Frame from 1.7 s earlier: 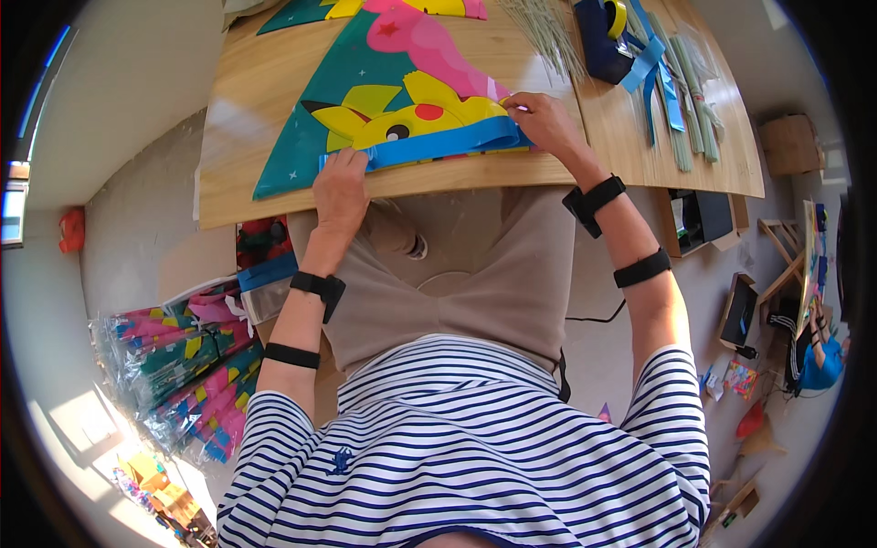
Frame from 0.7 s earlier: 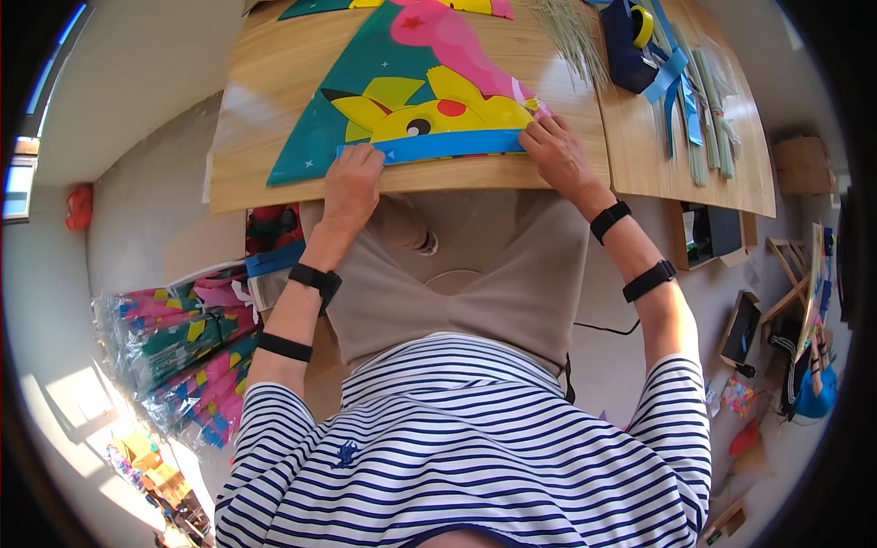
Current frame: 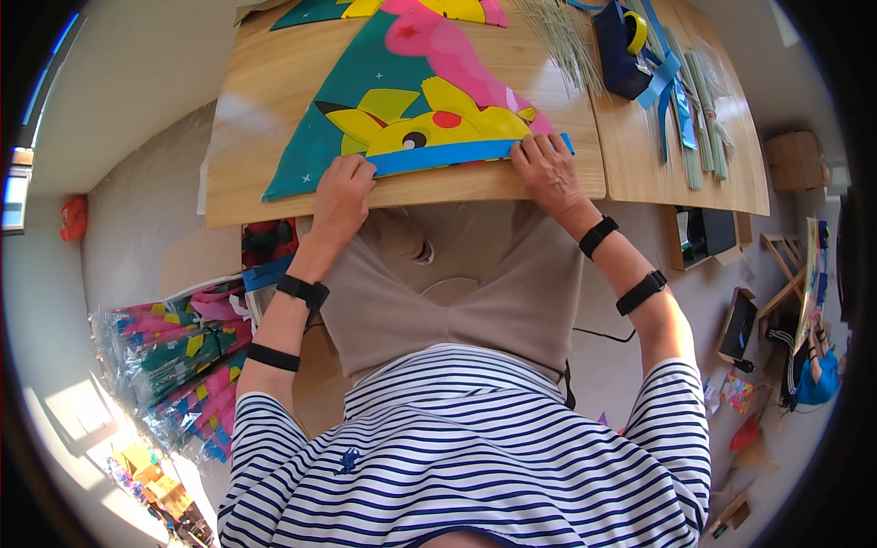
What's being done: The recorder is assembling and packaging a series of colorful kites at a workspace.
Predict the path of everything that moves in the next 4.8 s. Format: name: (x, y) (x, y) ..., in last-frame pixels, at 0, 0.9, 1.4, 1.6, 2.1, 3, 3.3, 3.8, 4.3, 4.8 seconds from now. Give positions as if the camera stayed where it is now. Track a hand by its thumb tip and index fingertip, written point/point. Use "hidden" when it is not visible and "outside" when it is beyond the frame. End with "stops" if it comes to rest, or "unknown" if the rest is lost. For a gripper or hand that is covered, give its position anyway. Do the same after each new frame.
teal, pink and yellow kite with blue tails: (404, 107) (400, 97) (398, 96) (401, 96) (401, 95) (411, 90) (411, 90) (404, 93) (398, 93) (395, 90)
left hand: (372, 182)/(370, 174) (367, 137)/(360, 136) (367, 133)/(359, 135) (368, 135)/(361, 136) (361, 132)/(370, 126) (377, 157)/(377, 129) (376, 156)/(378, 128) (425, 181)/(419, 139) (430, 183)/(420, 136) (375, 175)/(347, 132)
right hand: (524, 160)/(521, 152) (518, 123)/(515, 117) (521, 122)/(512, 114) (523, 124)/(511, 115) (522, 125)/(511, 117) (485, 157)/(491, 114) (455, 175)/(461, 121) (453, 171)/(463, 117) (458, 172)/(465, 118) (460, 169)/(471, 116)

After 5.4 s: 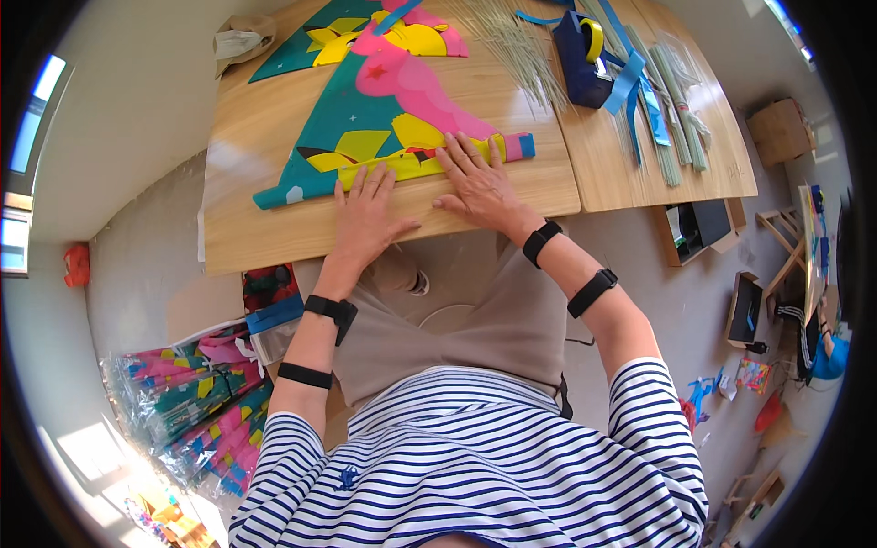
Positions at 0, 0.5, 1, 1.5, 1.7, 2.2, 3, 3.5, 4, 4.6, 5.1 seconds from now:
thin pale kite rod: hidden hidden hidden hidden hidden (655, 136) (656, 225) (652, 200) (535, 172) (385, 167) (397, 167)
right hand: (435, 202)/(443, 148) (482, 188)/(504, 136) (632, 159)/(642, 157) (654, 170)/(654, 169) (657, 169)/(657, 170) (663, 199)/(663, 200) (655, 266)/(655, 267) (656, 245)/(654, 245) (591, 211)/(586, 205) (404, 171)/(397, 169) (396, 174)/(390, 170)

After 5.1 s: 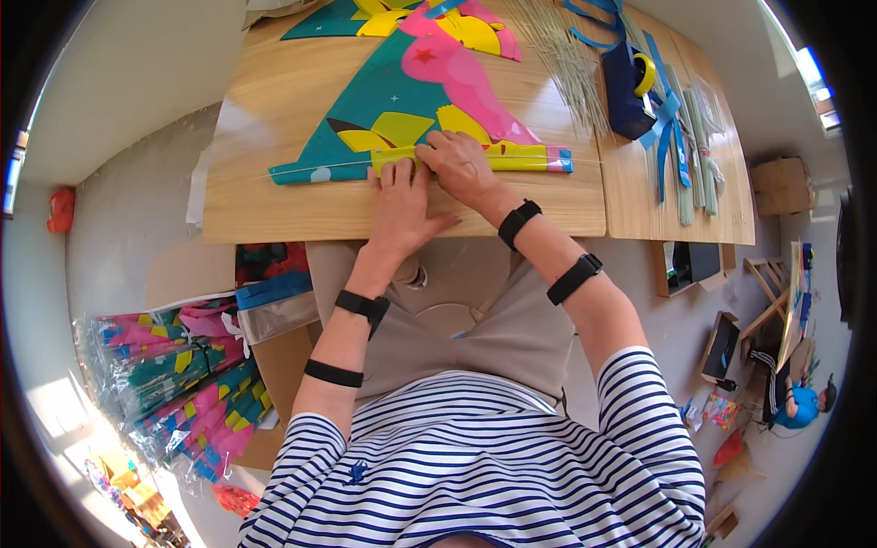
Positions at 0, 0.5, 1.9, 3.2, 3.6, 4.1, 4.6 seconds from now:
right hand: (431, 165)/(426, 159) (436, 160)/(428, 152) (459, 160)/(452, 150) (593, 112)/(604, 107) (638, 100)/(638, 105) (642, 129)/(634, 132) (637, 127)/(632, 132)

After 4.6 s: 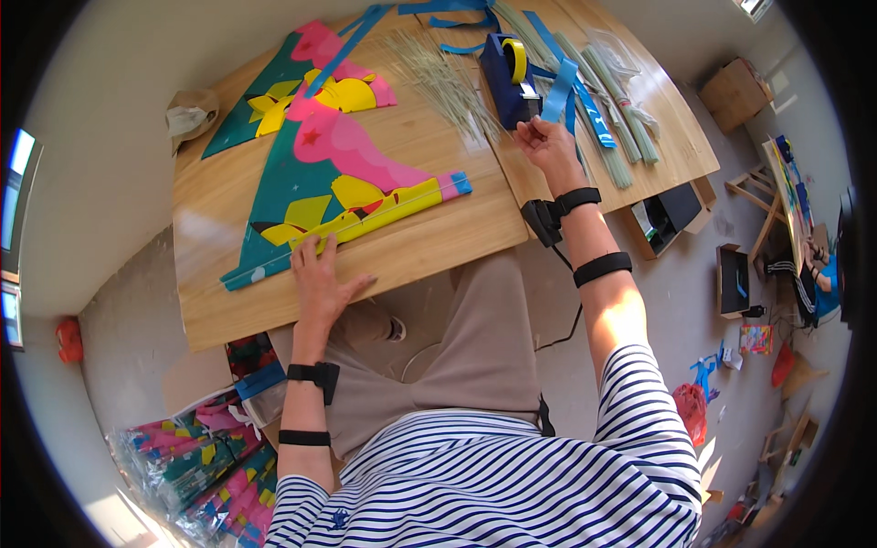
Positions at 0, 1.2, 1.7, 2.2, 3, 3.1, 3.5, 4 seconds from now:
thin pale kite rod: (348, 225) (347, 225) (330, 234) (323, 238) stops
small piece of clear tape: (529, 110) (545, 127) (356, 213) (357, 219) (358, 221) (359, 220) (360, 220) (349, 223)
right hand: (532, 112)/(531, 118) (544, 132)/(543, 136) (359, 207)/(367, 211) (358, 218)/(368, 218) (357, 214)/(366, 221) (358, 209)/(365, 217) (372, 197)/(374, 202) (354, 216)/(350, 216)

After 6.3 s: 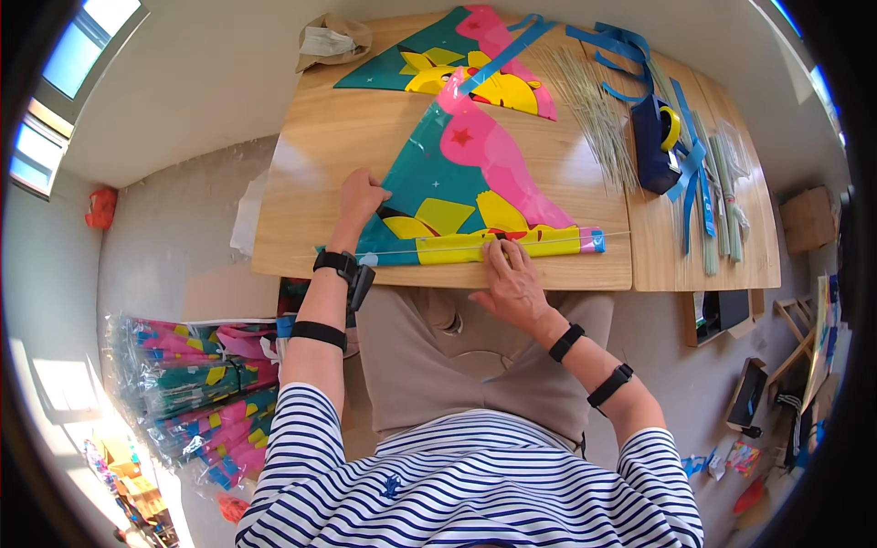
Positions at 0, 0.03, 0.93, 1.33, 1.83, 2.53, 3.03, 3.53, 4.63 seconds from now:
teal, pink and yellow kite with blue tails: (455, 200) (454, 200) (472, 210) (476, 214) (474, 217) (469, 219) (468, 220) (478, 210) (480, 214)
left hand: (390, 196)/(376, 189) (388, 196)/(375, 188) (375, 232)/(378, 229) (375, 235)/(378, 234) (377, 239)/(378, 238) (353, 240)/(350, 239) (344, 232)/(342, 224) (471, 292)/(486, 232) (478, 295)/(484, 234)
right hand: (478, 296)/(486, 244) (478, 296)/(486, 244) (481, 294)/(487, 247) (481, 295)/(488, 248) (482, 295)/(489, 246) (486, 294)/(490, 244) (488, 293)/(489, 243) (487, 287)/(484, 239) (605, 167)/(610, 162)

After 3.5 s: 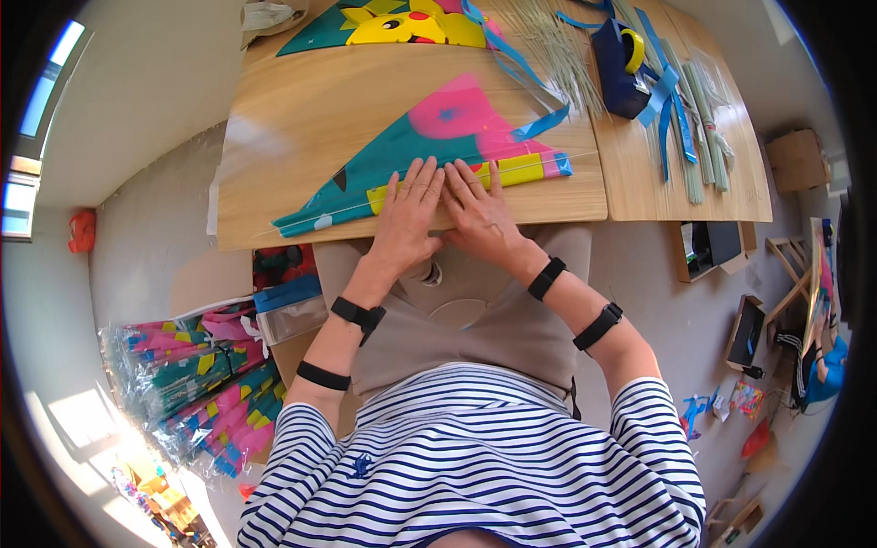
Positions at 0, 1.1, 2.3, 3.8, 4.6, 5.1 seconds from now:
left hand: (436, 237)/(441, 172) (443, 240)/(440, 174) (454, 211)/(447, 168) (441, 229)/(441, 175) (397, 158)/(387, 153) (400, 164)/(392, 160)
right hand: (452, 230)/(441, 179) (568, 96)/(573, 91) (323, 193)/(315, 184) (442, 205)/(459, 151) unknown

